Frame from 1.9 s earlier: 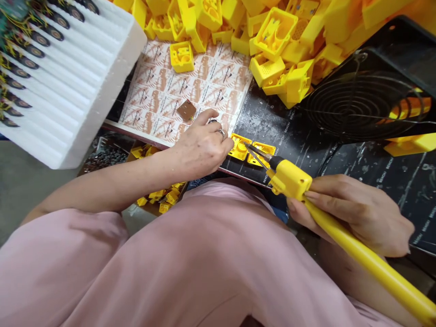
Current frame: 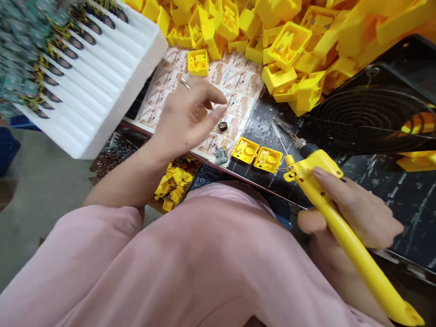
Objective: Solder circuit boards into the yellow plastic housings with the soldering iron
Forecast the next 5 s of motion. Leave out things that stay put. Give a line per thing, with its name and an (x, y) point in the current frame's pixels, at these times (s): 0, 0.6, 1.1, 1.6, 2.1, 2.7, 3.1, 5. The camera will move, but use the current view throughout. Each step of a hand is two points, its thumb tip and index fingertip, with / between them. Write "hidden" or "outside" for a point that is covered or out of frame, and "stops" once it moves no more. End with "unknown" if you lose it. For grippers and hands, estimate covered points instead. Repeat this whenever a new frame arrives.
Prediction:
yellow soldering iron: (317, 174) (306, 144) (312, 147) (316, 189) (291, 188) (314, 192) (322, 185) (331, 206)
yellow plastic housing: (245, 151) (245, 151) (236, 144) (238, 145) (239, 145) (240, 144) (241, 143) hidden
yellow plastic housing: (268, 160) (267, 160) (255, 154) stops
left hand: (224, 113)/(223, 113) (206, 122)/(206, 126) (225, 130)/(229, 134) (245, 141)/(242, 143) (247, 143)/(242, 144) (246, 140)/(242, 144) (245, 145)/(242, 140) (244, 151)/(240, 155)
right hand: (289, 201)/(321, 167) (268, 173)/(275, 159) (261, 174)/(269, 158) (314, 204)/(354, 186) (283, 199)/(299, 209) (304, 203)/(315, 207) (294, 209)/(334, 189) (315, 221)/(335, 207)

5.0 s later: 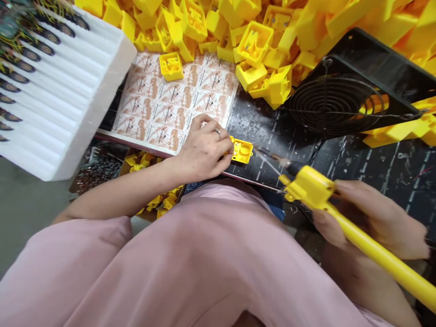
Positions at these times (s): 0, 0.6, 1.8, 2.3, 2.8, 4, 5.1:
yellow soldering iron: (311, 188) (273, 184) hidden (315, 169) (288, 188) (294, 179) hidden
yellow plastic housing: hidden hidden hidden (222, 146) (227, 148) hidden (198, 155)
yellow plastic housing: (241, 151) (241, 151) (241, 151) (241, 151) (241, 151) (241, 151) (217, 159)
left hand: (229, 149)/(226, 154) (230, 148)/(224, 152) (231, 149)/(224, 152) (219, 143)/(219, 139) (227, 148)/(225, 152) (228, 151)/(228, 152) (195, 165)/(207, 158)
right hand: (300, 205)/(313, 188) (279, 206)/(287, 208) unknown

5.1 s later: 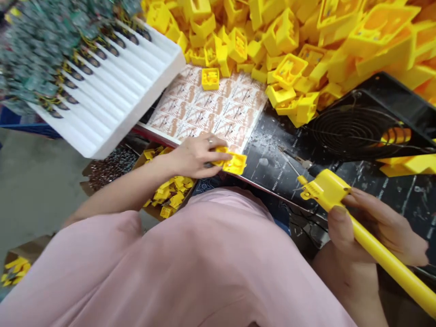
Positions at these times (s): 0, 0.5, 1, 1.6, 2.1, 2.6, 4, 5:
yellow soldering iron: hidden (326, 180) (346, 162) (317, 141) (312, 141) (301, 143) (300, 147) (303, 143)
yellow plastic housing: (211, 79) (211, 74) (264, 162) (278, 154) (279, 160) (277, 167) (271, 157) (273, 159)
yellow plastic housing: hidden hidden hidden (247, 142) (252, 155) stops
yellow plastic housing: hidden hidden hidden (243, 108) (240, 114) (235, 140) (237, 151) (237, 151)
left hand: (216, 165)/(227, 160) (216, 87)/(213, 70) (229, 85)/(233, 54) (244, 156)/(246, 130) (245, 164)/(256, 146) (233, 141)/(242, 132) outside unknown

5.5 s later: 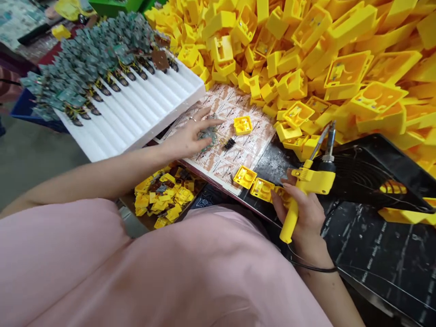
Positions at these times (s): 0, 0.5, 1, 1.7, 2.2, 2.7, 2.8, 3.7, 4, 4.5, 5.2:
yellow soldering iron: (313, 182) (268, 162) (277, 157) (273, 161) (273, 161) (295, 160) (296, 162) (298, 170) (290, 169) (273, 165) (285, 210)
yellow plastic housing: (281, 193) hidden hidden (295, 198) stops
yellow plastic housing: (245, 177) (244, 177) (252, 171) (247, 174) (248, 175) (246, 178) stops
bunch of wired circuit boards: (208, 136) (196, 140) (203, 133) (206, 137) (223, 126) stops
small wired circuit board: hidden hidden hidden hidden (229, 145) (254, 168) (256, 179) (256, 189) (250, 186) hidden hidden
left hand: (211, 141)/(223, 123) (196, 157)/(201, 147) (228, 98)/(229, 102) (218, 138)/(218, 137) (238, 100)/(223, 100) (244, 154)/(232, 149) (249, 165)/(234, 159) (257, 174)/(265, 172) (254, 172)/(251, 172) (233, 171)/(231, 173) (240, 166)/(236, 169)
right hand: (274, 192)/(283, 182) (243, 188)/(248, 175) (251, 179)/(254, 164) (248, 183)/(251, 170) (246, 182)/(250, 170) (250, 188)/(267, 173) (260, 185)/(278, 177) (259, 189)/(280, 186) (249, 191)/(269, 181) (246, 188)/(251, 176) (279, 225)/(297, 218)

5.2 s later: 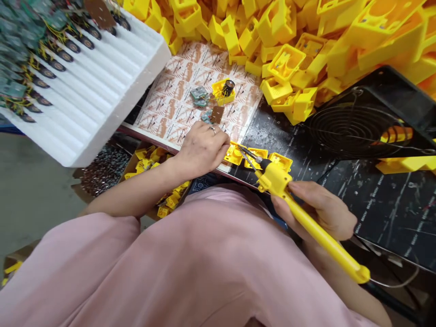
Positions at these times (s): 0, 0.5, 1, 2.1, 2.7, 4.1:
yellow soldering iron: (275, 179) (261, 177) (265, 178) hidden (269, 180) (268, 185)
left hand: (225, 141)/(222, 145) (227, 140)/(222, 146) (227, 141)/(221, 147) (224, 145)/(223, 146) (225, 143)/(224, 146) (221, 152)/(220, 155)
right hand: (271, 195)/(286, 185) (259, 196)/(267, 197) (266, 196)/(271, 198) unknown

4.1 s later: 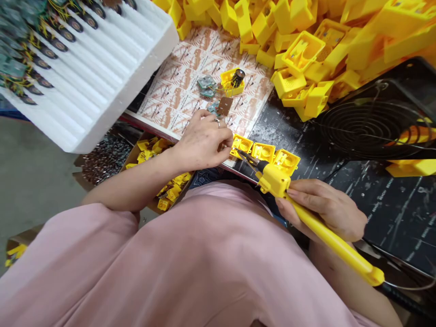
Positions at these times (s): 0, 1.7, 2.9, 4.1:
yellow soldering iron: (275, 181) (320, 145) hidden hidden
bunch of wired circuit boards: (207, 86) (215, 56) (243, 104) (243, 104)
left hand: (226, 146)/(225, 149) (246, 64)/(246, 44) (239, 142)/(239, 144) (252, 139)/(243, 143)
right hand: (274, 192)/(282, 198) (280, 169)/(281, 162) unknown

